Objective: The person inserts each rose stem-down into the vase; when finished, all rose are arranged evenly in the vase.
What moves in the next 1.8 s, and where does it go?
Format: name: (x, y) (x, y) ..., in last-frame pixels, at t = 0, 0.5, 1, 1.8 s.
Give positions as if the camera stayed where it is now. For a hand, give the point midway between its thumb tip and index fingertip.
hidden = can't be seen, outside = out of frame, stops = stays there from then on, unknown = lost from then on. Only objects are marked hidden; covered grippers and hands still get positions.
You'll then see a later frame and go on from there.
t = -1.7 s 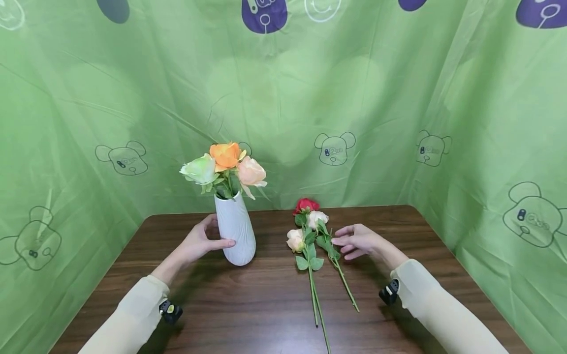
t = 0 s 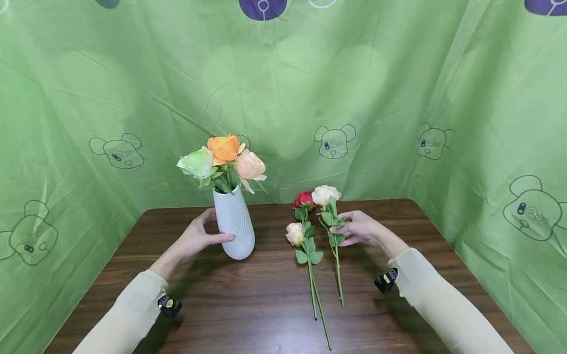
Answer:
large cream rose: (326, 195) (320, 182) (307, 167) (289, 149)
right hand: (331, 230) (326, 217) (322, 204) (300, 193)

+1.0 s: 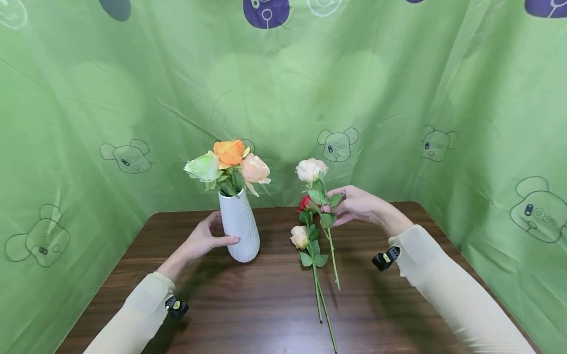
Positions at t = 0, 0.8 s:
large cream rose: (311, 170) (292, 152)
right hand: (325, 206) (304, 195)

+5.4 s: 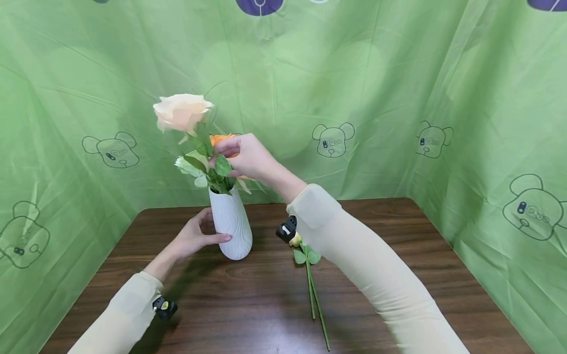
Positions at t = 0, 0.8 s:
large cream rose: (183, 112) (169, 140)
right hand: (216, 160) (198, 174)

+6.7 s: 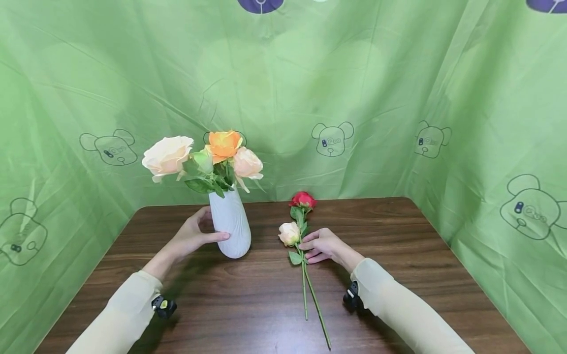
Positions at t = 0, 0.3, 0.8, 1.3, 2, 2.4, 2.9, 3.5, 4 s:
red rose: (303, 201) (305, 198) (301, 188) (303, 180) (306, 163) (315, 133) (325, 120) (326, 84) (348, 40)
right hand: (299, 246) (301, 244) (305, 238) (306, 234) (304, 221) (306, 205) (310, 194) (304, 172) (298, 149)

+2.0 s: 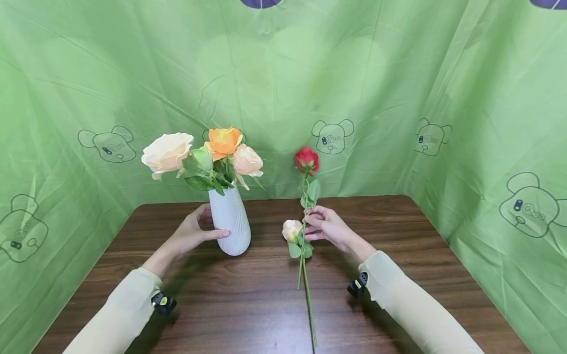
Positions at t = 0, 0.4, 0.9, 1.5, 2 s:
red rose: (307, 160) (316, 131) (326, 117) (327, 81) (350, 37)
right hand: (304, 218) (306, 203) (310, 192) (305, 170) (299, 147)

